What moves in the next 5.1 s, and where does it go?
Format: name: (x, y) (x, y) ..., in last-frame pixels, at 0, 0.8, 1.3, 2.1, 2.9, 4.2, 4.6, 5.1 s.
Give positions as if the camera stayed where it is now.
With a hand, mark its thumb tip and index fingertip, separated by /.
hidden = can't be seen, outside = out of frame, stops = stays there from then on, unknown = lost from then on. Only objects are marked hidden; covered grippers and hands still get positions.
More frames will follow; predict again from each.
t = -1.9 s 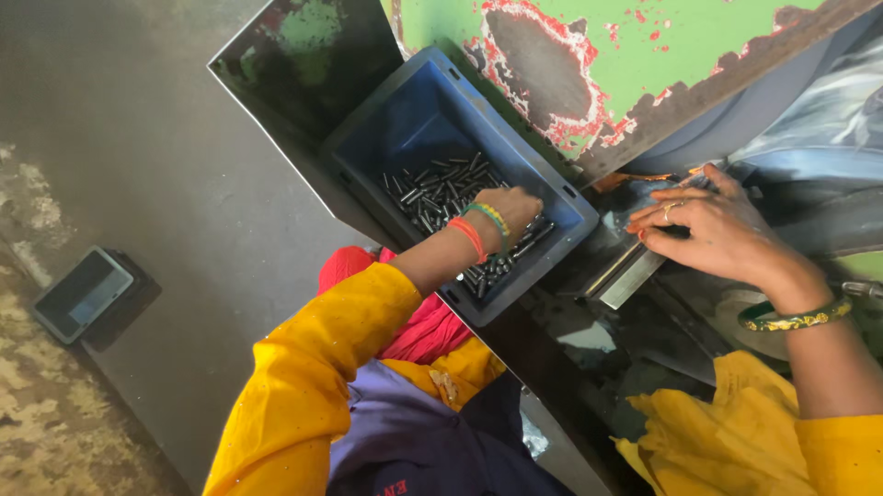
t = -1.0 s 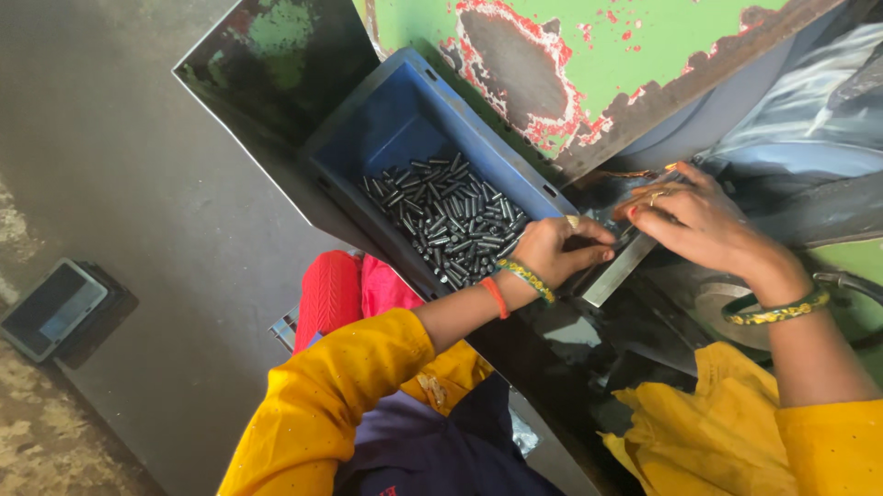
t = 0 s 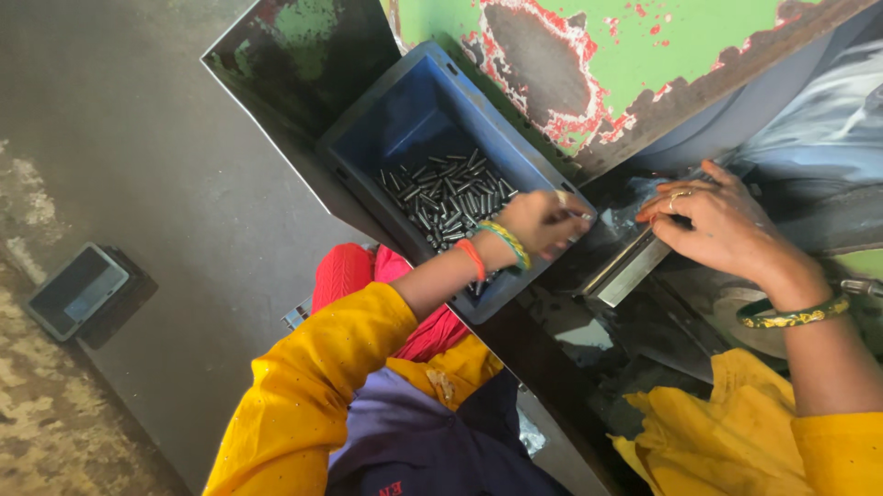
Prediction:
left hand: (579, 228)/(582, 221) (523, 218)/(522, 205) (575, 237)/(577, 224) (500, 261)/(509, 242) (603, 227)/(611, 217) (460, 233)/(466, 226) (458, 244)/(463, 233) (466, 239)/(467, 232)
right hand: (657, 225)/(646, 217) (651, 234)/(638, 226) (660, 224)/(650, 217) (649, 236)/(642, 229) (642, 249)/(632, 236) (643, 238)/(639, 233) stops

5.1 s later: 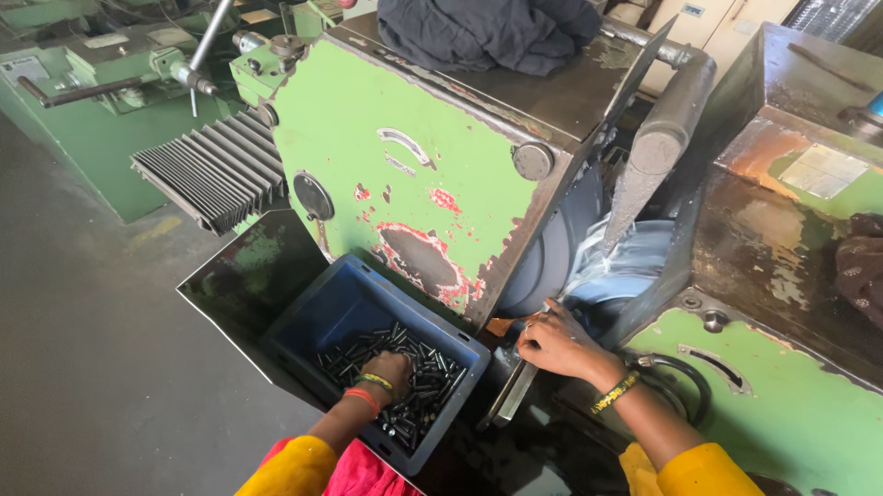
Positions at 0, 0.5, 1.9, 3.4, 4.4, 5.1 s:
handful of small steel pins: hidden (397, 356) (390, 369) (445, 334) (488, 364) (469, 359)
left hand: (404, 379)/(405, 373) (388, 353)/(389, 353) (386, 356)/(388, 361) (444, 315)/(447, 321) (486, 372)/(493, 363) (466, 361)/(479, 343)
right hand: (523, 351)/(527, 353) (512, 347)/(513, 321) (665, 297)/(675, 222) (499, 361)/(496, 337) (506, 346)/(502, 342) (509, 352)/(506, 350)

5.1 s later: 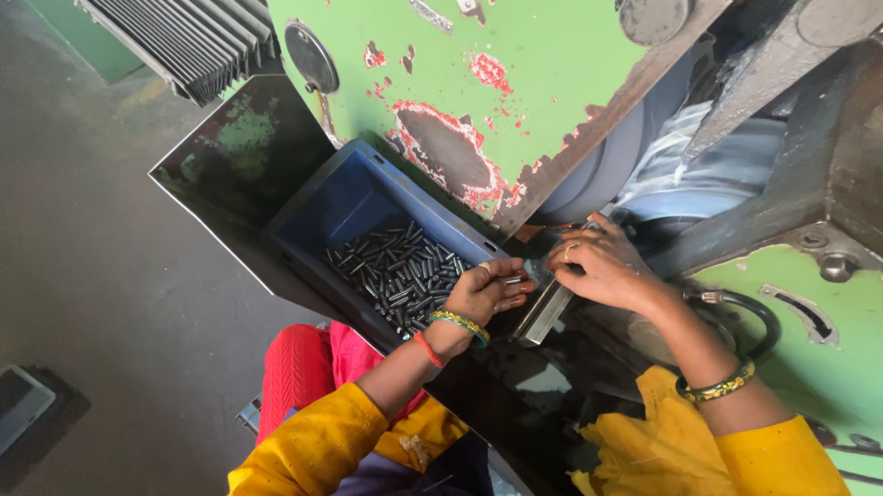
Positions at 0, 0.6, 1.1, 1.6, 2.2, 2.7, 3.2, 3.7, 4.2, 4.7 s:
handful of small steel pins: (512, 281) (543, 290) hidden hidden hidden hidden hidden hidden hidden hidden
left hand: (508, 284)/(523, 263) (543, 292)/(547, 281) (470, 247)/(467, 239) (429, 269)/(435, 260) (445, 274)/(431, 253) (523, 308)/(530, 292) (531, 310)/(539, 294) (530, 285)/(545, 269) (423, 251)/(426, 248) (515, 292)/(519, 274)
right hand: (560, 276)/(555, 272) (562, 263)/(554, 263) (559, 282)/(552, 274) (561, 277)/(554, 271) (560, 276)/(548, 265) (563, 258)/(547, 267) (563, 260)/(548, 265) (546, 293)/(547, 274) (562, 279)/(558, 272) (568, 273)/(561, 266)

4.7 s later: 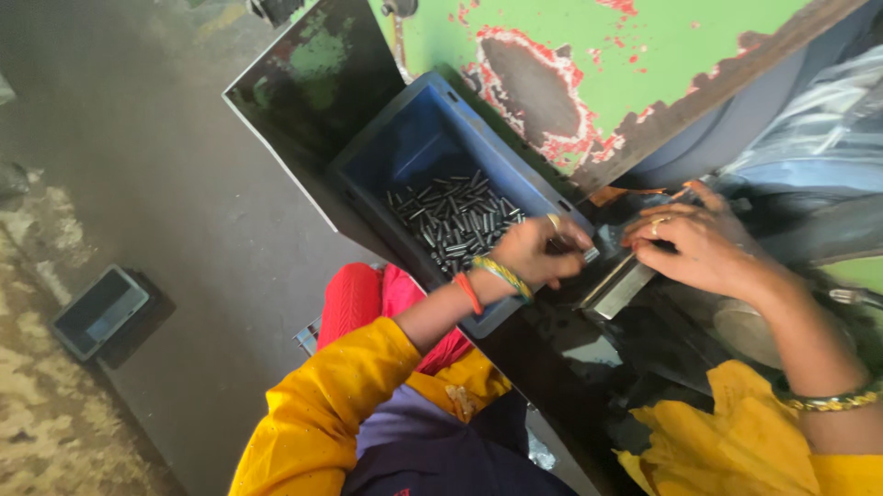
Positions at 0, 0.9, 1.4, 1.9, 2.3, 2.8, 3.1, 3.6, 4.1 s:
small steel pin: hidden hidden (545, 231) (627, 262) hidden hidden hidden hidden hidden
left hand: (578, 266)/(585, 247) (486, 214)/(486, 205) (545, 248)/(565, 218) (612, 279)/(630, 261) (611, 252)/(628, 225) (488, 229)/(491, 229) (491, 233)/(493, 232) (599, 278)/(603, 261) (588, 249)/(607, 233)
right hand: (641, 253)/(633, 244) (636, 252)/(631, 247) (641, 249)/(636, 242) (643, 244)/(636, 235) (625, 267)/(628, 242) (637, 255)/(629, 241) (642, 253)/(635, 242) (647, 242)/(637, 234) (637, 258)/(635, 232)

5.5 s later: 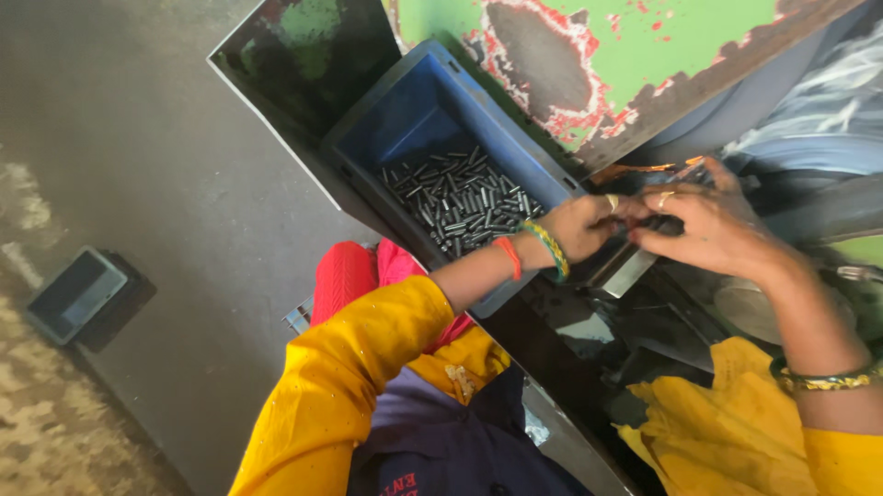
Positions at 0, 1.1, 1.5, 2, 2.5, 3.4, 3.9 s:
left hand: (621, 227)/(648, 210) (620, 252)/(625, 239) (525, 227)/(529, 223) (574, 220)/(574, 205) (620, 232)/(635, 214) (611, 240)/(612, 221) (565, 211)/(570, 205)
right hand: (637, 240)/(638, 210) (648, 221)/(632, 208) (653, 235)/(635, 221) (664, 216)/(643, 203) (645, 235)/(640, 208) (664, 213)/(646, 198) (656, 228)/(638, 217)

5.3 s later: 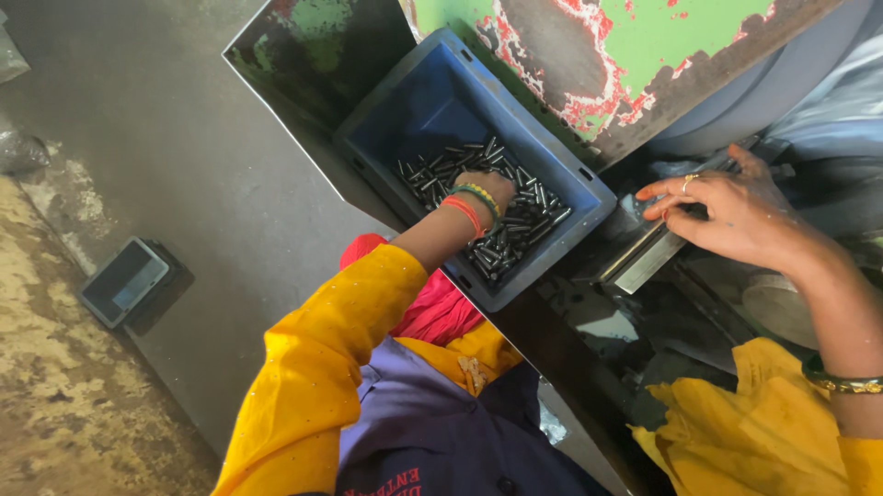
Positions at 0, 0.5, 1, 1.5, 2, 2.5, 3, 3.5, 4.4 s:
small steel pin: hidden hidden hidden hidden (562, 201) (639, 227) hidden hidden hidden
left hand: (497, 202)/(501, 196) (547, 196)/(548, 183) (618, 229)/(647, 211) (510, 215)/(517, 211) (545, 205)/(554, 191) (641, 231)/(658, 214) (522, 226)/(532, 215) (562, 218)/(572, 205) (510, 228)/(515, 217)
right hand: (670, 221)/(643, 196) (675, 209)/(655, 196) (654, 223)/(645, 205) (668, 222)/(649, 196) (682, 207)/(663, 200) (656, 233)/(647, 194) (671, 221)/(647, 197) (680, 205)/(657, 191) (655, 227)/(641, 218)

